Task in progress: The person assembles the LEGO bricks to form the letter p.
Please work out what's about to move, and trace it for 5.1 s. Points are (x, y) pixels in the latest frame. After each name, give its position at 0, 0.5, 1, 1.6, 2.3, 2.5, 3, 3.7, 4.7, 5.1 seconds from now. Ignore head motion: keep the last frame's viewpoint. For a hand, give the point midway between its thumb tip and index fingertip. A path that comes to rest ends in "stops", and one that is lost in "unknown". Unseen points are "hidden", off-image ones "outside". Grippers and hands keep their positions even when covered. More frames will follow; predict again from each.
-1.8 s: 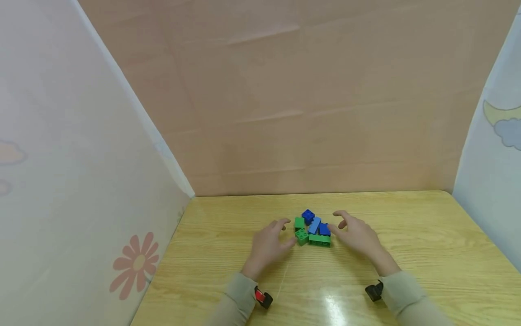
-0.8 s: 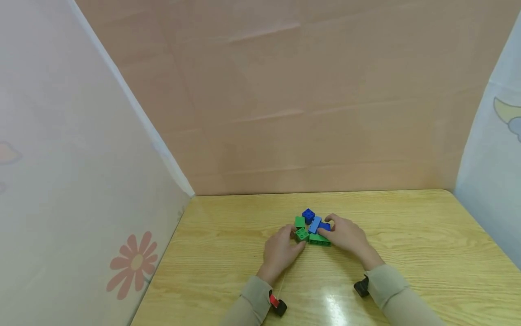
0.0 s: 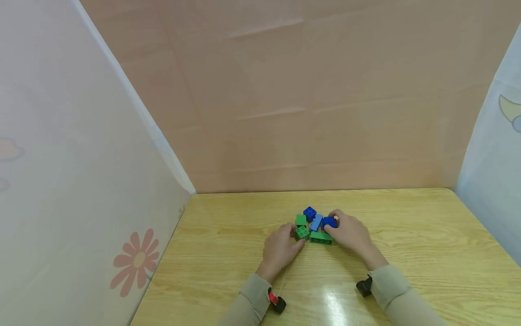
small green square brick: (302, 233) (305, 240) (310, 246) (313, 247) (313, 246) (313, 247) (314, 249) stops
small dark blue square brick: (330, 223) (332, 218) (332, 223) (330, 227) (322, 233) (319, 234) (315, 237) stops
left hand: (307, 238) (309, 243) (315, 247) stops
right hand: (332, 224) (337, 219) (338, 225) (336, 230) (328, 236) (325, 238) (320, 242) stops

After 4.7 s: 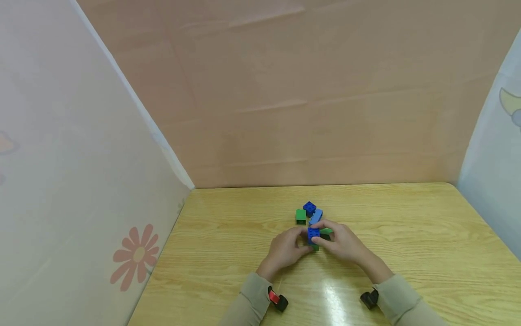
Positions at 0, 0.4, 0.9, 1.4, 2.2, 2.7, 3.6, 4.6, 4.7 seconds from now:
long green brick: (323, 233) (323, 233) (323, 233) (322, 233) (322, 232) (324, 229) (327, 224) stops
right hand: (316, 237) (317, 236) (326, 228) (329, 229) (328, 236) (330, 233) (333, 226) stops

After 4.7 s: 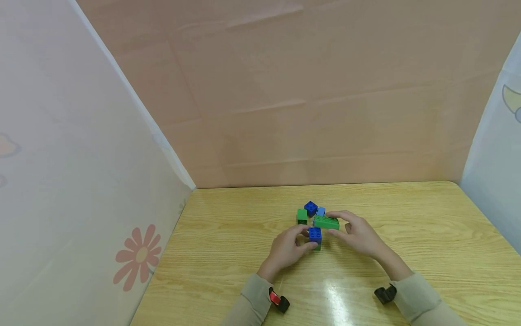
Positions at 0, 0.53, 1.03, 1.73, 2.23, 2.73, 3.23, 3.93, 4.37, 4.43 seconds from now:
right hand: (333, 225) (328, 231) (329, 233) (328, 234) (326, 235) (326, 235) (326, 235) (326, 234) (331, 224) (332, 223)

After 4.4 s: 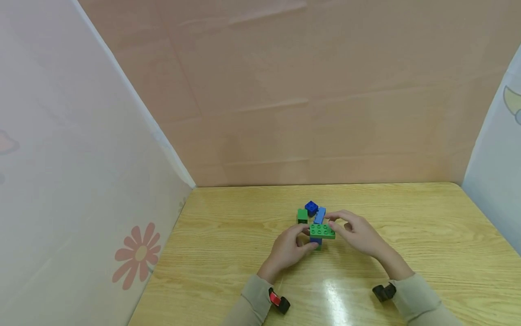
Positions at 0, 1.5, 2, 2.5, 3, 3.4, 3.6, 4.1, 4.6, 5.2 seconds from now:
right hand: (333, 223) (325, 207) (320, 208) (318, 209) (317, 209) (318, 207) (318, 206) (322, 204) (323, 206) (324, 209)

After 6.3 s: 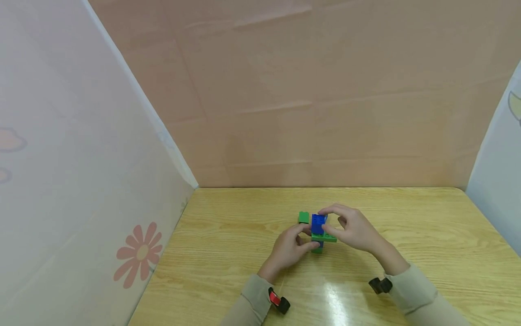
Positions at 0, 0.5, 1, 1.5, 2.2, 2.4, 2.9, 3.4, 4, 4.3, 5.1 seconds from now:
right hand: (326, 223) (324, 226) (322, 227) (322, 228) (323, 229) (322, 229) (322, 227) (326, 215) (321, 210) (316, 212) (311, 220)

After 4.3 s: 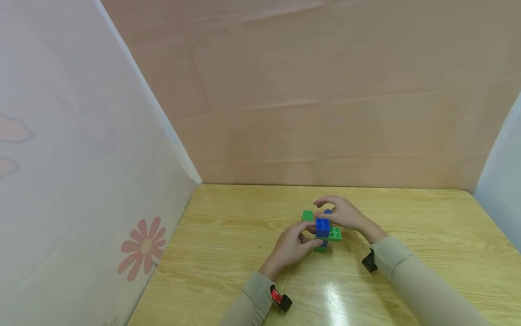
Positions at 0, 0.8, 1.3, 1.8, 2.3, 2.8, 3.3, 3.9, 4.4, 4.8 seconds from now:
small green square brick: (308, 216) (308, 216) (308, 217) (308, 213) (315, 210) (325, 211) (334, 210) (343, 218) (342, 227) (341, 228)
right hand: (320, 212) (315, 219) (315, 220) (315, 216) (323, 213) (331, 214) (340, 213) (352, 225) (350, 233) (348, 232)

